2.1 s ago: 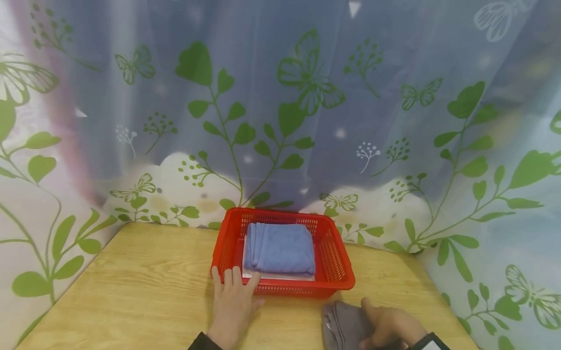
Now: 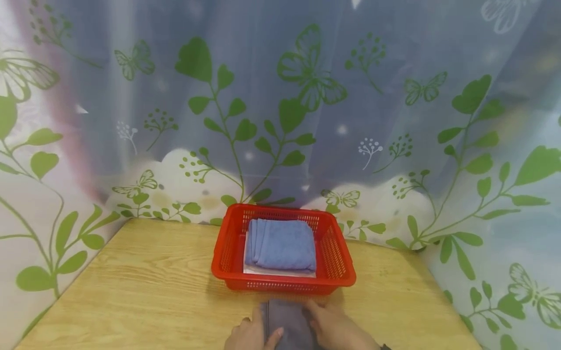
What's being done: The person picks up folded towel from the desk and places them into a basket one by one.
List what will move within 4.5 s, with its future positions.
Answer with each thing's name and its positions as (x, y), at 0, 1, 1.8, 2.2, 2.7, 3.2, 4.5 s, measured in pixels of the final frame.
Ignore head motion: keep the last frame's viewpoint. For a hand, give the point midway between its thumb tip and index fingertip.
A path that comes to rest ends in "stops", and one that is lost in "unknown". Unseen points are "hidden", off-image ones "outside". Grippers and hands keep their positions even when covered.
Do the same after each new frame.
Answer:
folded gray towel: (289, 328) (285, 329) (283, 326) (285, 314) (287, 288) (290, 246) (286, 234)
left hand: (272, 316) (264, 325) (263, 317) (264, 293) (268, 266) (272, 228) (266, 220)
right hand: (303, 308) (305, 328) (298, 309) (306, 291) (310, 254) (312, 222) (305, 221)

